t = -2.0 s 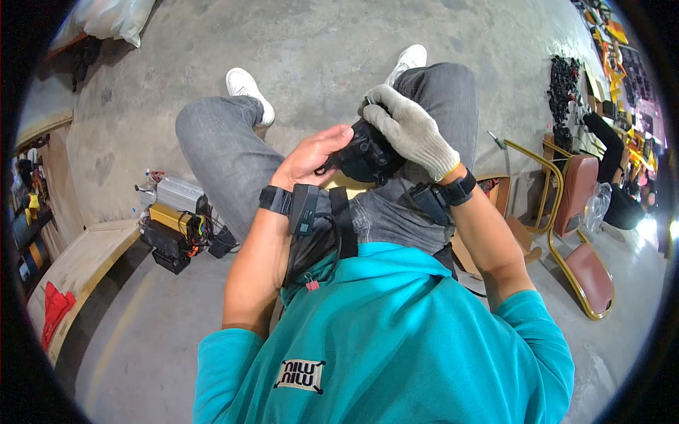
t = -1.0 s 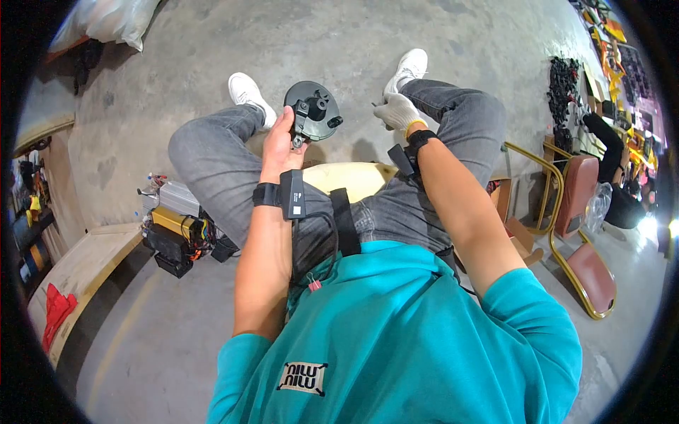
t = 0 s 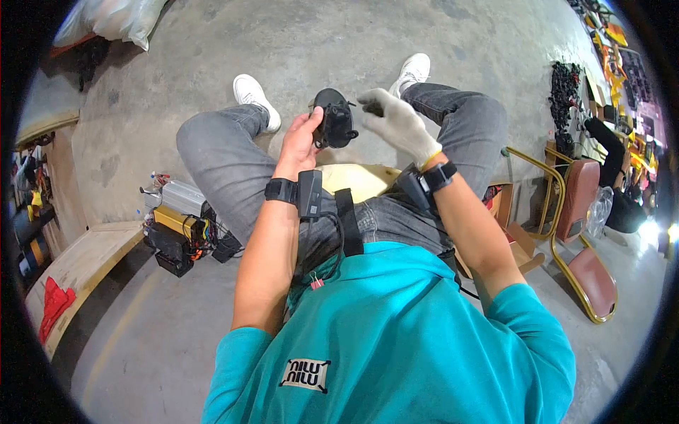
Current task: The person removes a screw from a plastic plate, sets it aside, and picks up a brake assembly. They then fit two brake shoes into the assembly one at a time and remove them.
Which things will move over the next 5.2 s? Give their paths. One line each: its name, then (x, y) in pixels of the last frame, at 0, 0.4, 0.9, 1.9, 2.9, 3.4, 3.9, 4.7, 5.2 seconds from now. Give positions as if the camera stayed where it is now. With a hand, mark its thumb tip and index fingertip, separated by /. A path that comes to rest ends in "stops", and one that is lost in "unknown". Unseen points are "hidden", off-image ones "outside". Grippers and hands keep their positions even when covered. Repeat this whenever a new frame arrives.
black round brake backing plate: (334, 118) (349, 126) (357, 134) (353, 131) (358, 137) (359, 138) (359, 136) (365, 143) (365, 147)
black forked brake lever arm: (332, 127) (351, 117) (360, 106) (363, 93) (374, 100) stops
left hand: (319, 107)/(324, 112) (341, 112)/(339, 117) (344, 112)/(357, 122) (334, 102)/(362, 112) (356, 113)/(344, 115) (358, 116)/(345, 118) (348, 107)/(362, 117) (349, 112)/(372, 120) (349, 115)/(373, 123)
right hand: (364, 116)/(365, 100) (352, 140)/(352, 105) (362, 121)/(368, 108) (363, 117)/(367, 103) (369, 109)/(377, 107) (370, 113)/(378, 111) (377, 105)/(374, 104) (380, 100)/(366, 100) (378, 113)/(376, 110)

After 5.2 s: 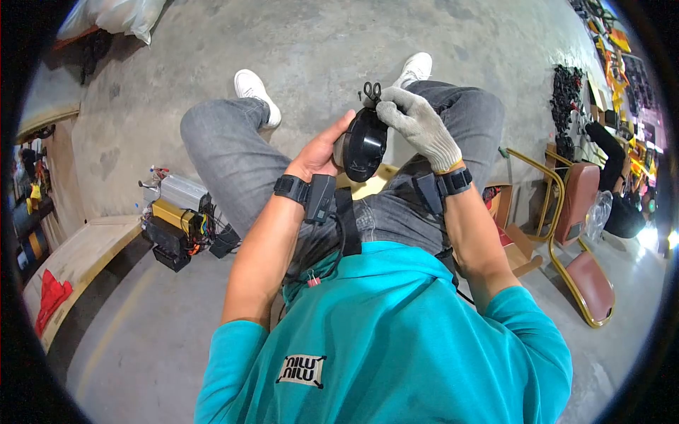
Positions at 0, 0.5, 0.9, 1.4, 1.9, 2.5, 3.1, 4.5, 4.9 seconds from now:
black round brake backing plate: (365, 144) (370, 145) (372, 146) (374, 148) (371, 144) (369, 137) (367, 135) (369, 138) (361, 131)
black forked brake lever arm: (372, 96) (381, 93) (383, 95) (387, 99) (378, 94) (376, 92) (385, 94) (397, 102) (406, 96)
pair of curved metal brake shoes: (339, 149) (348, 147) (347, 150) (351, 152) (342, 147) (346, 143) (344, 140) (353, 142) (347, 137)
right hand: (379, 110)/(377, 107) (377, 108)/(380, 101) (388, 110)/(376, 106) (383, 108)/(377, 94) (398, 101)/(385, 96) (382, 119)/(386, 103) (386, 117)/(392, 102) (379, 121)/(382, 111) (391, 103)/(389, 102)

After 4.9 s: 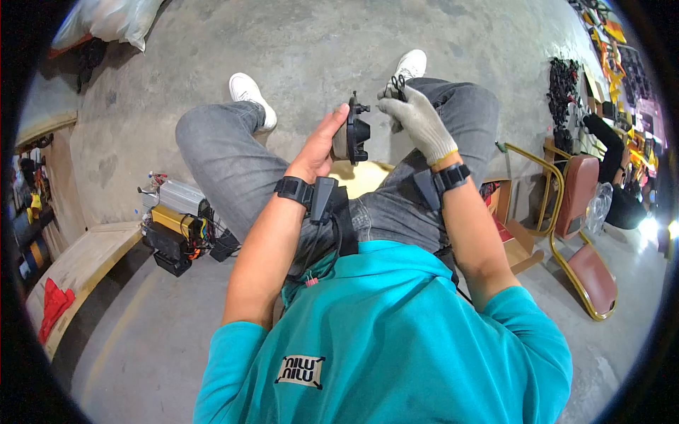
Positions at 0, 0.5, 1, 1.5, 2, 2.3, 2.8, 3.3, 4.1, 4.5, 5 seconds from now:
black round brake backing plate: (354, 130) (339, 124) stops
black forked brake lever arm: (399, 93) (393, 83) (398, 83) (398, 83) (390, 90) (384, 93) (378, 96) (371, 97) (369, 101) (364, 100) (383, 91)
small wire return spring: (384, 95) (373, 93) (381, 93) (367, 103) stops
pair of curved metal brake shoes: (341, 137) (327, 130) stops
left hand: (343, 104)/(359, 115) (320, 98)/(339, 107) (319, 96)/(338, 107) (321, 97)/(339, 107) (323, 98)/(337, 110) (321, 97)/(339, 106) (321, 97)/(341, 108) (322, 98)/(341, 108) (324, 99)/(340, 109) (319, 100)/(332, 111) (317, 101)/(334, 109)
right hand: (384, 101)/(382, 100) (378, 92)/(382, 102) (384, 95)/(387, 95) (389, 91)/(391, 95) (384, 93)/(388, 100) (379, 95)/(384, 97) (375, 99)/(382, 102) (375, 98)/(380, 105) (375, 106)/(381, 114) (369, 105)/(377, 119) (375, 96)/(382, 101)

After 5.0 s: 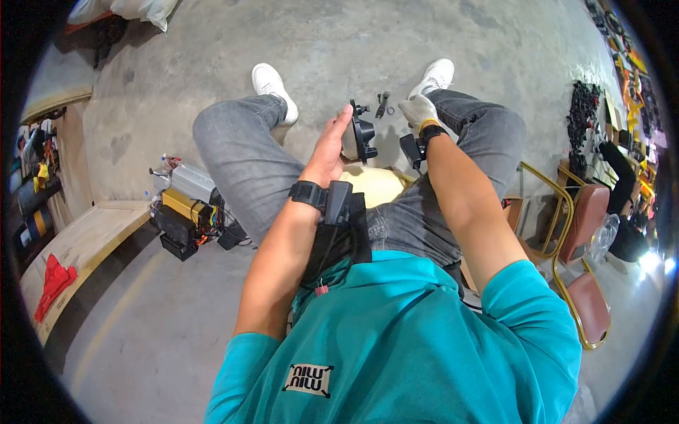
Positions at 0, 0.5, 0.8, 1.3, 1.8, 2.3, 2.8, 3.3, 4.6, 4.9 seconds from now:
black round brake backing plate: (361, 131) (353, 122) (365, 117) (361, 99) (357, 99) (365, 93) (365, 104) (347, 130) (370, 122) (363, 130)
pair of curved metal brake shoes: (349, 139) (342, 130) (356, 120) (360, 93) (357, 95) (365, 88) (368, 99) (355, 129) (372, 122) (364, 129)
left hand: (345, 106)/(360, 115) (333, 98)/(350, 104) (340, 101)/(360, 104) (348, 111)/(375, 108) (349, 118)/(373, 108) (361, 128)/(378, 120) (365, 135)/(377, 124) (342, 144)/(366, 134) (304, 102)/(359, 95) (307, 100)/(362, 101)
right hand: (400, 103)/(406, 108) (354, 154)/(351, 126) (353, 145)/(372, 105) (390, 102)/(366, 85) (381, 108)/(360, 94) (390, 105)/(374, 102) (406, 111)/(377, 104) (406, 140)/(390, 135) (403, 127)/(385, 96) (388, 132)/(372, 107)

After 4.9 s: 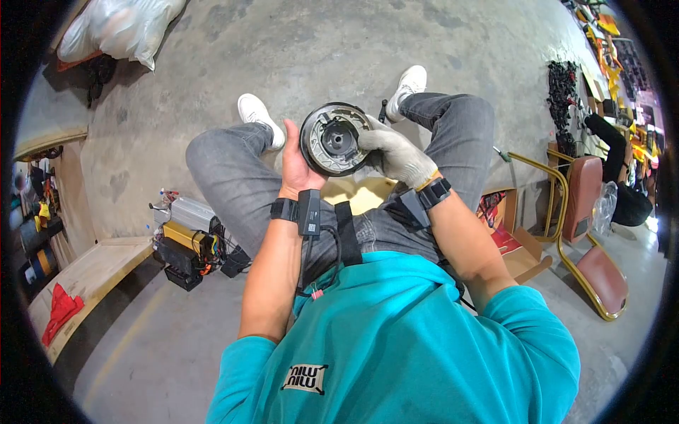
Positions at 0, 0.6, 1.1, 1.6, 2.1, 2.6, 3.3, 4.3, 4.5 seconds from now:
black round brake backing plate: (336, 139) (342, 144) (346, 147) stops
pair of curved metal brake shoes: (337, 138) (345, 144) stops
left hand: (282, 119)/(332, 113) (320, 124)/(344, 121) (325, 124)/(343, 123) (328, 126)/(343, 124) (354, 145)/(341, 121) (363, 154)/(345, 121) (360, 152)/(344, 122) (347, 142)/(350, 132) (347, 142)/(350, 132)
right hand: (359, 137)/(343, 117) (354, 140)/(367, 125) (355, 140)/(366, 126) (358, 141)/(368, 124) (361, 140)/(373, 131) (362, 143)/(369, 129) stops

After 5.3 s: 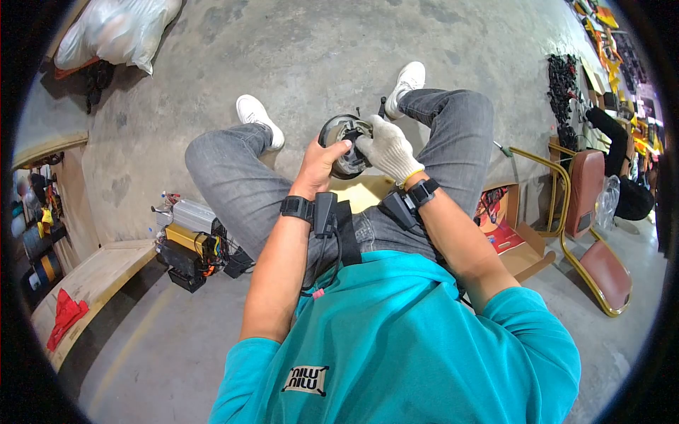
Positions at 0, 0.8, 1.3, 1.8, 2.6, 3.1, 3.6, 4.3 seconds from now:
black round brake backing plate: hidden (344, 145) (341, 145) (338, 143) (335, 143) (334, 146) (333, 143) (324, 140)
pair of curved metal brake shoes: (348, 145) (347, 144) (348, 140) (347, 136) (344, 136) (347, 136) (350, 132) (352, 132)
right hand: (360, 137)/(370, 130) (362, 133)/(374, 125) (360, 136)/(370, 125) (352, 136)/(363, 122) (337, 162)/(345, 140) (346, 150)/(354, 145) (347, 143)/(357, 135) (354, 137)/(357, 137)

